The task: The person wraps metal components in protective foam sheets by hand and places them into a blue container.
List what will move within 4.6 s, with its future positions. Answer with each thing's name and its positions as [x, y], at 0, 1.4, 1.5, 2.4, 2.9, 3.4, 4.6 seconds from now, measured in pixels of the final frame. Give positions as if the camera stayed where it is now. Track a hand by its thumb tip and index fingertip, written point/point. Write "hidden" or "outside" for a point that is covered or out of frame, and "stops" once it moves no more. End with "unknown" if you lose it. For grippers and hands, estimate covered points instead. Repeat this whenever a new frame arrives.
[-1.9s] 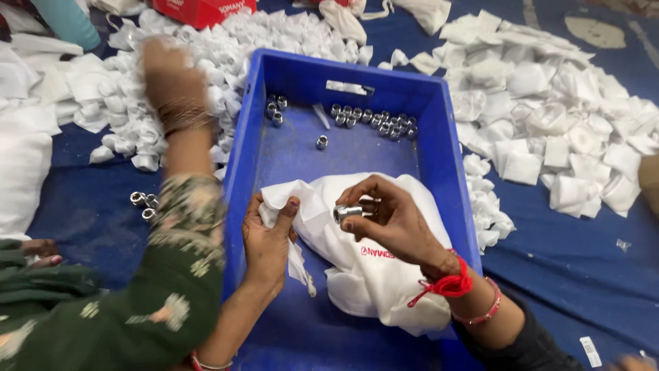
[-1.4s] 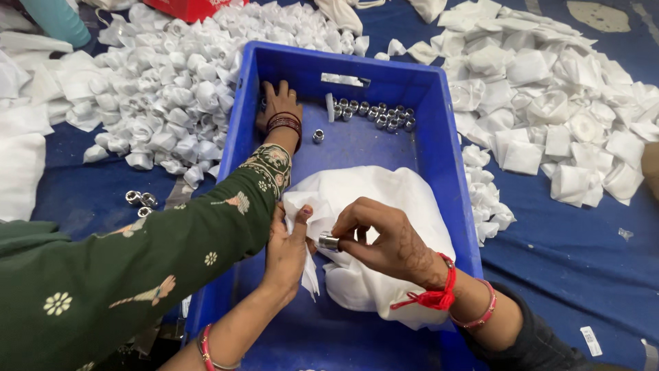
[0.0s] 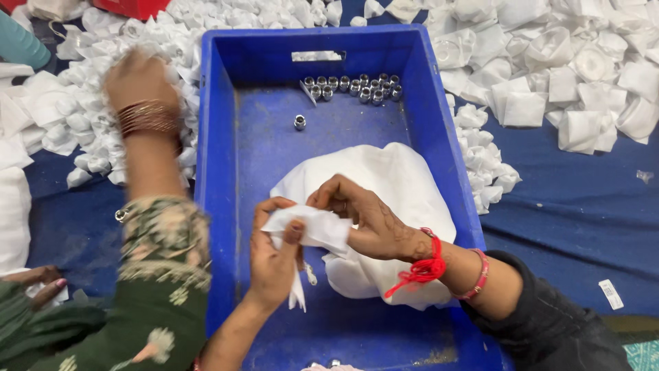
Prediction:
white foam pouch: [314, 226] [293, 225] [295, 227] [309, 216] hidden hidden hidden
white foam pouch: hidden hidden hidden hidden [263, 246] [288, 207] [321, 170]
bunch of white foam pouches: [297, 291] [304, 291] [305, 291] [273, 291] hidden hidden [273, 223]
left hand: [299, 223]/[295, 207] [291, 231]/[305, 221] [294, 233]/[310, 227] [276, 220]/[275, 211] [236, 205]/[236, 198] [305, 225]/[296, 197] [281, 219]/[268, 194]
right hand: [321, 231]/[319, 212] [316, 237]/[307, 223] [318, 236]/[312, 224] [310, 213]/[293, 207] [279, 260]/[274, 231] [295, 230]/[317, 222] [343, 159]/[345, 157]

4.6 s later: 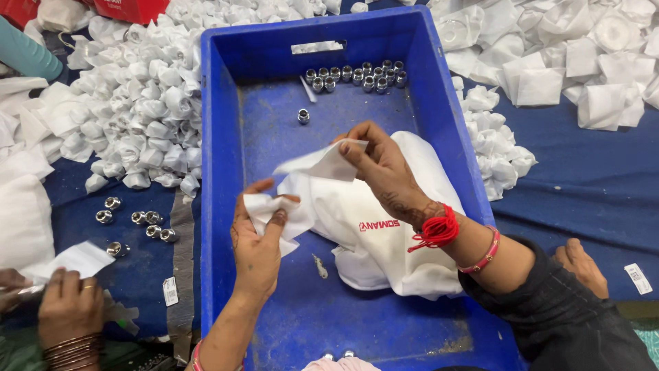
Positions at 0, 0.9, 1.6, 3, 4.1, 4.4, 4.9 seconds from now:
chrome metal fitting: [304, 115] [304, 115] [304, 115] [306, 115] [316, 208] hidden hidden
white foam pouch: [321, 163] [325, 216] [280, 215] [253, 198] [260, 201] [289, 205] [319, 210]
bunch of white foam pouches: [278, 218] [276, 223] [235, 227] [219, 218] [228, 229] [249, 232] [311, 266]
left hand: [286, 214]/[272, 190] [305, 217]/[303, 216] [265, 206]/[270, 206] [244, 200]/[247, 189] [261, 205]/[257, 198] [300, 220]/[287, 197] [322, 232]/[308, 205]
right hand: [343, 150]/[344, 147] [323, 200]/[321, 176] [313, 214]/[301, 163] [309, 124]/[308, 114] [318, 211]/[320, 203] [311, 207]/[330, 194] [319, 220]/[321, 196]

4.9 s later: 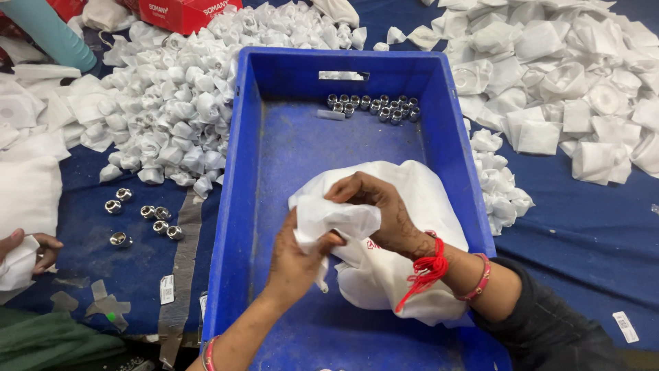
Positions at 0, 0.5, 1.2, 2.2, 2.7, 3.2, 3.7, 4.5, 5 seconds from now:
white foam pouch: [336, 218] [320, 225] [303, 232] [293, 236] [292, 243] [323, 217] [270, 214] [178, 207] [178, 207]
white foam pouch: hidden hidden hidden hidden hidden hidden hidden [335, 196] [328, 222]
bunch of white foam pouches: [321, 272] [274, 234] [287, 240] [279, 244] [282, 249] hidden hidden [288, 231] [294, 233]
left hand: [337, 240]/[324, 213] [308, 224]/[309, 207] [314, 236]/[320, 221] [304, 236]/[313, 224] [301, 238]/[314, 229] [336, 239]/[313, 197] [337, 256]/[322, 231] [314, 213]/[310, 197] [321, 220]/[313, 218]
right hand: [336, 228]/[341, 205] [342, 223]/[341, 199] [331, 227]/[324, 219] [329, 235]/[322, 228] [325, 240]/[321, 228] [324, 222]/[322, 221] [256, 119]/[259, 87] [350, 200]/[348, 201] [341, 211]/[341, 218]

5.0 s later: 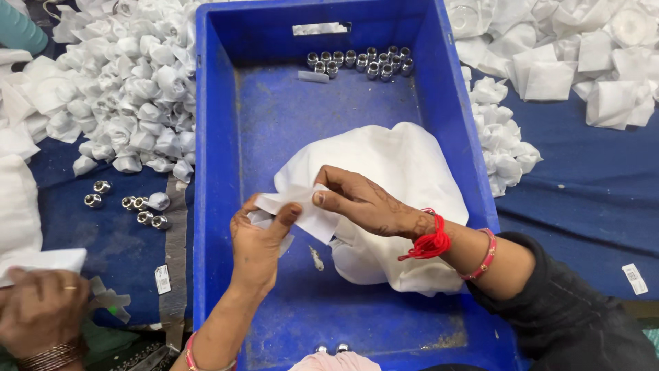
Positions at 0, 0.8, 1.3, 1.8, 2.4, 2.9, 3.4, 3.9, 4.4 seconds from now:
white foam pouch: [304, 209] [303, 205] [305, 201] [307, 216] [306, 210] [282, 190] [256, 189] [260, 199] [230, 185]
bunch of white foam pouches: [268, 225] [262, 222] [260, 223] [267, 225] [261, 222] [273, 240] [267, 233] [256, 231] [244, 227]
translucent plastic strip: [313, 76] [313, 76] [313, 76] [313, 76] [313, 76] [313, 76] [313, 76] [313, 76] [244, 82]
left hand: [296, 208]/[288, 206] [296, 212]/[290, 209] [306, 218]/[288, 221] [307, 217]/[295, 214] [303, 215]/[284, 209] [262, 193]/[271, 197] [243, 184]/[245, 178] [237, 186]/[246, 183] [210, 179]/[223, 181]
right hand: [315, 197]/[318, 204] [323, 196]/[316, 190] [324, 209]/[317, 175] [321, 210]/[307, 192] [326, 203]/[319, 193] [321, 219]/[298, 200] [324, 116]/[313, 108] [329, 76]/[327, 65] [267, 103]/[274, 83]

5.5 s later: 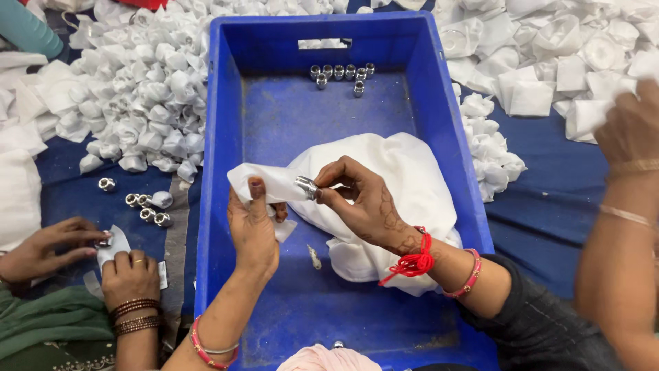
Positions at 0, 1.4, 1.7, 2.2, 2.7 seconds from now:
chrome metal fitting: [307, 188] [316, 183] [324, 177] [311, 196] hidden
white foam pouch: [270, 182] [267, 184] [267, 186] [271, 188] [286, 179]
left hand: [254, 181]/[267, 182] [247, 182]/[261, 185] [247, 185]/[262, 190] [254, 186]/[255, 179] [303, 207]/[282, 183]
right hand: [322, 193]/[321, 184] [324, 200]/[320, 187] [329, 197]/[324, 182] [316, 217]/[309, 205] [323, 204]/[308, 194]

